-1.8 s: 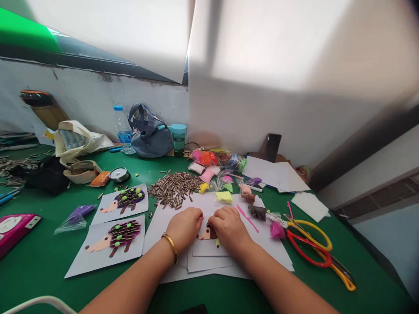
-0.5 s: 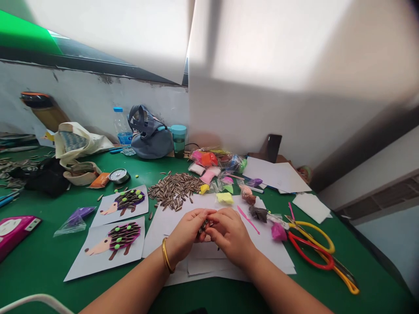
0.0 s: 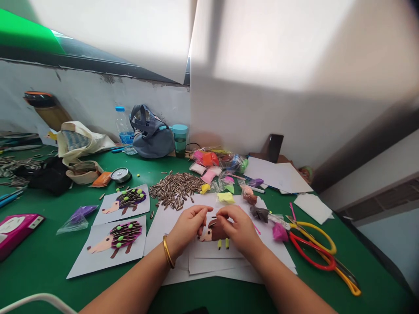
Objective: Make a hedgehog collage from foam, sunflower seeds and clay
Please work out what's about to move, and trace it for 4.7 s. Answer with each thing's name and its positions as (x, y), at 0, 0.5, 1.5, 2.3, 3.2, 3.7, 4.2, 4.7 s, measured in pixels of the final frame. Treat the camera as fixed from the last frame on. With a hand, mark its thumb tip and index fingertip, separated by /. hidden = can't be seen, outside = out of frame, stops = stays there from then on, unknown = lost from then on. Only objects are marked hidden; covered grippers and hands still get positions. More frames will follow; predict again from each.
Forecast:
handful of sunflower seeds: (200, 229) hidden hidden hidden (201, 225) (205, 229) (195, 219) (194, 219)
left hand: (210, 210)/(214, 211) (207, 207)/(210, 210) (208, 208)/(211, 211) (208, 208)/(211, 212) (211, 208)/(215, 214) (214, 213)/(209, 224) (203, 202)/(202, 210) (203, 201)/(201, 209)
right hand: (220, 217)/(216, 219) (215, 217)/(211, 219) (214, 217)/(213, 222) (215, 219)/(213, 223) (208, 225)/(204, 220) (216, 218)/(212, 217) (227, 216)/(220, 213) (220, 227)/(214, 229)

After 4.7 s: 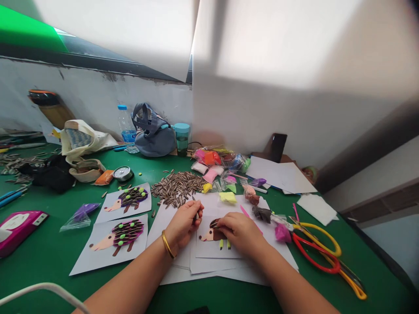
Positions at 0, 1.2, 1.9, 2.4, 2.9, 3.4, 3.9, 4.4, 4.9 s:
handful of sunflower seeds: (196, 218) (197, 218) hidden hidden hidden hidden hidden (207, 234) (197, 219)
left hand: (204, 200)/(203, 208) (206, 201)/(204, 209) (210, 216)/(208, 220) (206, 224)/(209, 227) (208, 225)/(210, 227) (208, 225)/(210, 228) (212, 216)/(209, 221) (216, 210)/(222, 225) (204, 205)/(206, 207)
right hand: (222, 227)/(215, 228) (219, 227)/(214, 229) (223, 229)/(220, 229) (220, 227)/(216, 229) (222, 227)/(216, 224) (219, 226)/(213, 228) (221, 223)/(218, 224) (215, 228)/(207, 224) (224, 226)/(221, 229)

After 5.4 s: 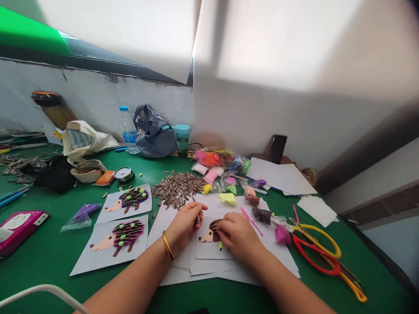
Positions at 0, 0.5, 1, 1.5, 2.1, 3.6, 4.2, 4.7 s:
handful of sunflower seeds: (197, 220) (198, 220) (198, 221) (206, 232) hidden hidden (199, 219) (206, 238)
left hand: (205, 206)/(207, 209) (205, 206)/(207, 209) (206, 206)/(209, 209) (216, 214)/(220, 223) (221, 222)/(217, 232) (208, 208)/(205, 211) (204, 204)/(208, 211) (216, 213)/(219, 229)
right hand: (221, 231)/(218, 233) (220, 229)/(220, 235) (221, 231)/(217, 231) (214, 231)/(208, 227) (224, 225)/(221, 227) (223, 232)/(222, 237) (223, 231)/(219, 231) (215, 237)/(208, 235)

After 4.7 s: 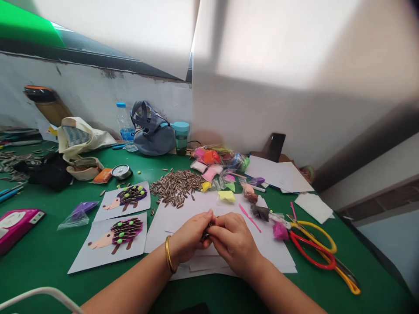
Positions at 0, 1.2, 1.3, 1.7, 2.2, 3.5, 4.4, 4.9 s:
handful of sunflower seeds: (205, 235) (195, 215) (195, 215) (196, 215) (196, 216) (196, 216) (197, 220) (198, 220)
single sunflower seed: hidden hidden hidden hidden hidden (230, 209) (219, 219) (218, 219)
left hand: (215, 211)/(218, 226) (200, 200)/(203, 206) (200, 200)/(203, 206) (202, 200)/(204, 207) (202, 200)/(205, 208) (200, 197)/(208, 204) (205, 203)/(208, 208) (206, 204)/(209, 209)
right hand: (214, 234)/(207, 232) (221, 232)/(219, 237) (220, 232)/(220, 237) (220, 232)/(219, 236) (222, 234)/(221, 236) (233, 211)/(231, 213) (222, 216)/(219, 219) (222, 215)/(218, 219)

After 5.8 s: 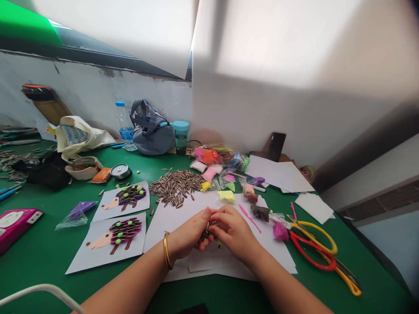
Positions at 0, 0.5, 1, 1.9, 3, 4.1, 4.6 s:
handful of sunflower seeds: (204, 234) (198, 224) (193, 215) (194, 215) (198, 219) (188, 214) (189, 214)
single sunflower seed: (208, 226) (216, 218) (223, 215) (217, 220) hidden hidden hidden
left hand: (211, 206)/(223, 217) (217, 213)/(212, 225) (199, 201)/(201, 207) (199, 201)/(202, 207) (196, 201)/(206, 203) (186, 199)/(194, 199) (187, 200)/(194, 200)
right hand: (212, 226)/(207, 224) (219, 218)/(221, 222) (228, 214)/(225, 217) (221, 219)/(220, 223) (222, 220)/(214, 210) (232, 224)/(227, 227) (226, 224)/(225, 227)

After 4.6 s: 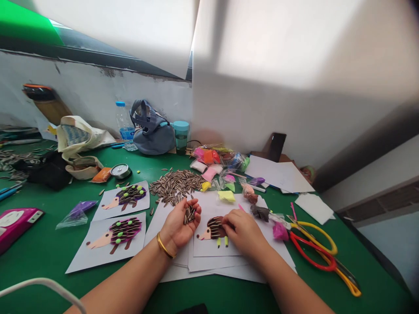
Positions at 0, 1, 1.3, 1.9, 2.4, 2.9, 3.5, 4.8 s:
handful of sunflower seeds: (189, 214) (191, 216) (199, 221) (191, 216) (188, 214) (189, 214) (190, 216) hidden
single sunflower seed: hidden hidden hidden (225, 221) (221, 226) (220, 227) (220, 228) hidden
left hand: (187, 200)/(194, 200) (189, 199)/(197, 201) (196, 200)/(209, 202) (189, 199)/(198, 200) (188, 200)/(194, 200) (189, 200)/(195, 200) (188, 200)/(195, 200) (220, 219)/(215, 229)
right hand: (226, 224)/(225, 227) (226, 226)/(223, 226) (212, 227)/(206, 222) (230, 222)/(225, 223) (227, 228)/(223, 231) (225, 228)/(221, 230) (225, 227)/(222, 230) (224, 224)/(223, 228)

